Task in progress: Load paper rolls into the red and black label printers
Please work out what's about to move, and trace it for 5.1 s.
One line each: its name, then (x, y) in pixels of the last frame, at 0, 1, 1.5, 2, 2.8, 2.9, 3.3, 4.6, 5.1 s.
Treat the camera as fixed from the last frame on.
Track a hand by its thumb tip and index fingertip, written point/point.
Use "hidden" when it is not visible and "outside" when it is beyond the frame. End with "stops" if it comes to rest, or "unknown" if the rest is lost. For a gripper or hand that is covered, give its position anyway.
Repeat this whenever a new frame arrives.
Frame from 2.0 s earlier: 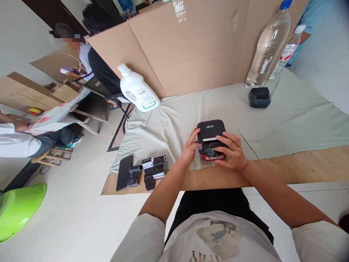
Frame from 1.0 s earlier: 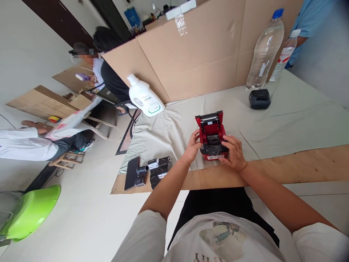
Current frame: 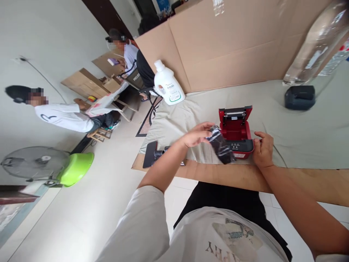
red and black label printer: (236, 138) (236, 138) (236, 138) (236, 138) (236, 138) (237, 134) (236, 137) (232, 131) (189, 99)
black paper roll with grey printed tail: (218, 140) (186, 134) stops
black paper roll with long tail: hidden (170, 153) (184, 144) (238, 135) (235, 137) (233, 138) (233, 138) hidden hidden
left hand: (213, 134)/(216, 127) (171, 152)/(174, 148) (182, 144)/(185, 135) (233, 134)/(244, 131) (238, 132)/(240, 131) (234, 118)/(236, 118) (228, 131)/(230, 123) (225, 142)/(223, 131) (180, 98)/(184, 99)
right hand: (255, 139)/(254, 134) (254, 139)/(252, 135) (255, 139)/(252, 135) (228, 158)/(225, 149) (242, 149)/(235, 148) (240, 150)/(234, 148) (239, 150)/(234, 148) unknown

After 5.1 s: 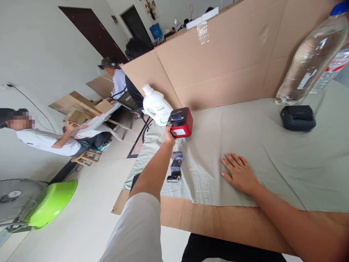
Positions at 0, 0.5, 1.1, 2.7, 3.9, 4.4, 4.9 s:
red and black label printer: (181, 123) (171, 126) stops
small black label printer: (298, 118) (298, 118) (298, 118) (230, 167) (235, 178) (233, 178) (232, 181)
left hand: (170, 123)/(174, 123) (185, 127)/(182, 123) (218, 162)/(220, 161) (219, 159)/(218, 148) (222, 171)/(226, 162) (220, 165)/(219, 164) (219, 169)/(222, 163)
right hand: (222, 172)/(221, 160) (222, 171)/(220, 159) (248, 171)/(247, 156) (226, 171)/(236, 147) unknown

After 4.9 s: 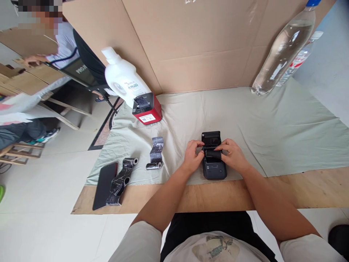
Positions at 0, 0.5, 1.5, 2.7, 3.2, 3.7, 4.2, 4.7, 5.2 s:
small black label printer: (214, 160) (214, 160) (214, 159) (235, 170) (235, 170) (235, 170) (235, 170) (235, 170) (231, 168)
black paper roll with grey printed tail: (155, 159) (155, 159) (155, 159) (207, 158) (211, 159) (210, 152) (213, 152) (212, 153) hidden
thin black paper roll: (213, 153) (213, 151) (139, 180) stops
left hand: (202, 152)/(205, 146) (213, 154)/(213, 150) (143, 180)/(142, 168) (218, 168)/(212, 155) (216, 160)/(211, 152) (219, 153)/(210, 147) (215, 156)/(217, 150) (215, 150)/(213, 147) (206, 158)/(208, 148)
right hand: (215, 151)/(214, 150) (218, 151)/(216, 148) (223, 140)/(222, 141) (213, 169)/(211, 157) (220, 167)/(218, 154) (223, 161)/(217, 147) (224, 172)/(215, 173) (220, 173)/(214, 169) (227, 142)/(225, 145)

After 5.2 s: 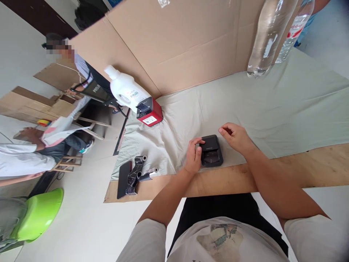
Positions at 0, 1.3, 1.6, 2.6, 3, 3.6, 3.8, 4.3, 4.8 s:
red and black label printer: (149, 112) (149, 112) (149, 112) (151, 111) (180, 123) (205, 136) stops
small black label printer: (210, 151) (235, 102) (256, 85) stops
left hand: (198, 147)/(201, 138) (212, 156)/(212, 150) (212, 157)/(214, 155) (157, 110)/(133, 108) (182, 125)/(155, 114) (207, 152)/(188, 140) (189, 144)/(183, 133) (191, 146)/(184, 124) (203, 132)/(208, 129)
right hand: (217, 131)/(218, 134) (232, 96)/(236, 96) (259, 77)/(260, 78) (214, 146)/(211, 143) (201, 119)/(202, 116) unknown

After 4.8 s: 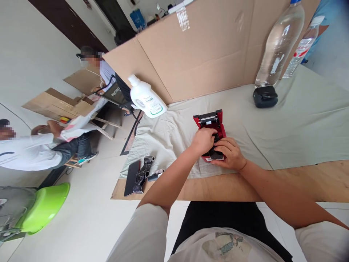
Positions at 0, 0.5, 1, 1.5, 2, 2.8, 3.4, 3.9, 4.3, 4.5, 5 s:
black paper roll with long tail: (214, 138) (214, 138) (183, 169) (168, 167) (170, 177) (166, 162) stops
black paper roll with crinkled tail: (149, 161) (149, 161) (149, 161) (149, 161) (149, 161) (160, 157) (213, 137) (212, 140) (212, 140) hidden hidden
left hand: (212, 137)/(216, 135) (215, 141)/(216, 135) (185, 166)/(188, 159) (169, 164)/(172, 154) (176, 161)/(179, 155) (161, 156)/(162, 154) (215, 139)/(216, 135) (212, 128)/(217, 126) (205, 131)/(207, 124) (204, 147)/(208, 138) (202, 148)/(202, 141)
right hand: (210, 162)/(214, 153) (233, 141)/(229, 130) (231, 135)/(227, 132) (228, 134)/(225, 135) (230, 134)/(227, 136) (229, 132)/(226, 136) (216, 162)/(216, 144) (213, 157)/(212, 148) (212, 159)/(213, 150) (211, 159)/(214, 141) (214, 157)/(217, 138)

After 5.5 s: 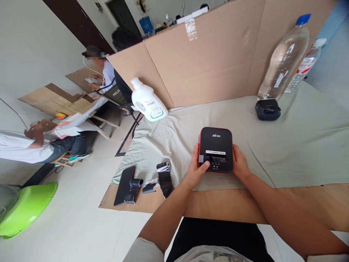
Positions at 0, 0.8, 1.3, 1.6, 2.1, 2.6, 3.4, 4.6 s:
red and black label printer: (216, 150) (162, 120) stops
small black label printer: (268, 110) (268, 110) (268, 110) (268, 110) (262, 110) (207, 154) (213, 156) (214, 158)
left hand: (206, 159)/(200, 144) (148, 119)/(151, 119) (203, 148)/(206, 147) (209, 150)/(211, 150) (211, 151)/(212, 151) unknown
right hand: (229, 148)/(224, 146) (214, 162)/(211, 155) (216, 184)/(210, 171) (240, 138)/(244, 127) (253, 117)/(268, 108) (209, 170)/(213, 151) (212, 162)/(217, 139) (222, 146)/(223, 145)

